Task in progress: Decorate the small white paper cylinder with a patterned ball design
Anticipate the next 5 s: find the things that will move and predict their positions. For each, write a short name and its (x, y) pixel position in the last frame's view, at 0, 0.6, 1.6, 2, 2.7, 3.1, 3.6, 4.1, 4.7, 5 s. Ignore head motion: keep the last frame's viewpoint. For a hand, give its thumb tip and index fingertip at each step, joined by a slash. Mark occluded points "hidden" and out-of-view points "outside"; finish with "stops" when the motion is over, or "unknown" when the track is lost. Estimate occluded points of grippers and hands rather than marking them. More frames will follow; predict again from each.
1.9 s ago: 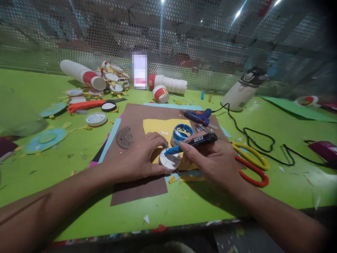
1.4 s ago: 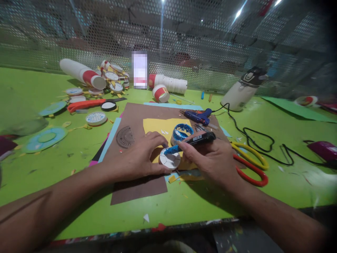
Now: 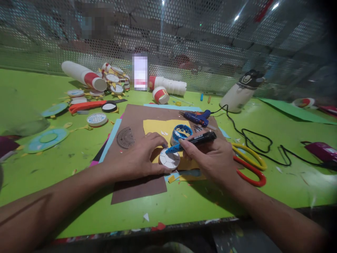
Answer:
right hand: (181, 142)/(184, 148) (179, 144)/(184, 150) (182, 142)/(184, 145) (180, 142)/(183, 146) (181, 140)/(184, 149) (188, 137)/(191, 145) (187, 139)/(187, 141) (184, 138)/(186, 143) (182, 140)/(184, 144) (181, 142)/(183, 146)

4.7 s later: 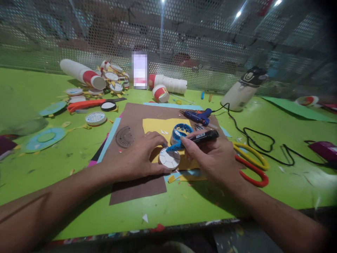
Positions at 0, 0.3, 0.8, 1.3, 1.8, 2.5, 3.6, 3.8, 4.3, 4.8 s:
black marker with blue paint-covered tip: (192, 141) (192, 142) (205, 139) (214, 133) (203, 118) (198, 123) (197, 140) (196, 140) (193, 142) (192, 141)
right hand: (182, 140)/(184, 143) (181, 141)/(184, 145) (193, 134)/(194, 144) (207, 123)/(207, 127) (191, 117)/(189, 128) (191, 119)/(188, 122) (191, 136)/(195, 143) (190, 135)/(194, 143) (187, 136)/(191, 144) (185, 137)/(190, 144)

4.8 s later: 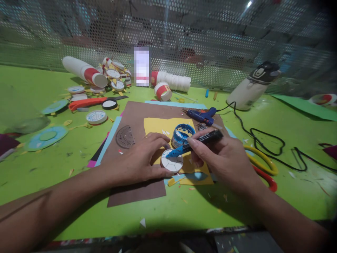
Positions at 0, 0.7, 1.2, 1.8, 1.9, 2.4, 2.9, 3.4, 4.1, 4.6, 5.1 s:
black marker with blue paint-covered tip: (194, 144) (202, 141) (198, 143) (196, 143) (196, 143) (207, 140) (202, 142) (198, 145) (195, 146) (210, 139) (206, 141)
right hand: (186, 140)/(191, 147) (195, 134)/(201, 143) (191, 136)/(197, 144) (188, 139)/(195, 147) (188, 139)/(193, 147) (199, 132)/(203, 145) (194, 135)/(199, 146) (190, 140)/(194, 146) (186, 143)/(191, 148) (205, 129)/(207, 139) (199, 133)/(200, 138)

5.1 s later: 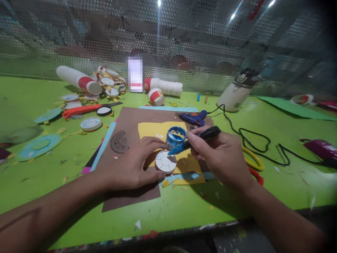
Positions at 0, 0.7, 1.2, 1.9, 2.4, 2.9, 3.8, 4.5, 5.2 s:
black marker with blue paint-covered tip: (194, 141) (186, 149) (183, 148) (181, 148) (186, 146) (184, 146) (185, 150) (193, 143) (185, 147)
left hand: (166, 173)/(168, 149) (168, 173)/(162, 153) (167, 173)/(162, 152) (168, 173)/(163, 153) (168, 172)/(162, 154) (168, 172)/(163, 153) stops
right hand: (187, 134)/(189, 139) (182, 146)/(182, 149) (177, 145)/(179, 148) (174, 144)/(178, 151) (181, 140)/(185, 150) (177, 142)/(181, 148) (178, 147)/(182, 153) (189, 134)/(189, 143) (178, 144)/(179, 146)

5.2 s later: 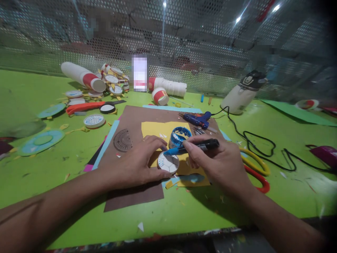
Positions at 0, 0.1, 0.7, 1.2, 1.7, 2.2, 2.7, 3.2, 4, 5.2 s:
black marker with blue paint-covered tip: (191, 148) (190, 148) (190, 148) (190, 149) (194, 147) (191, 148) (190, 148) (200, 145) (192, 149) (190, 153)
right hand: (184, 144)/(185, 147) (184, 144)/(184, 147) (182, 146)/(184, 148) (182, 144)/(184, 151) (187, 141)/(189, 151) (185, 140)/(186, 150) (182, 143)/(186, 150) (190, 137)/(193, 149) (185, 145)/(185, 149) (181, 148)/(182, 152)

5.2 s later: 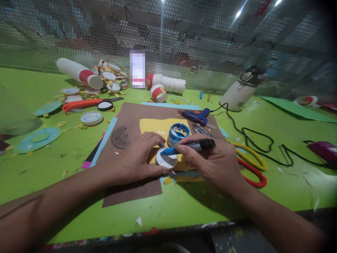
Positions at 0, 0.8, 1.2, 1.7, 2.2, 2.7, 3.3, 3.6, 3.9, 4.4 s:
black marker with blue paint-covered tip: (187, 148) (188, 146) (187, 147) (187, 146) (188, 145) (190, 145) (216, 116) (192, 123) (209, 116) (211, 122)
right hand: (178, 144)/(179, 148) (180, 142)/(182, 146) (176, 144)/(180, 147) (179, 143)/(181, 148) (179, 140)/(183, 146) (182, 139)/(184, 144) (213, 102)/(213, 113) (180, 122)/(182, 126) (205, 103)/(204, 116) (219, 104)/(213, 119)

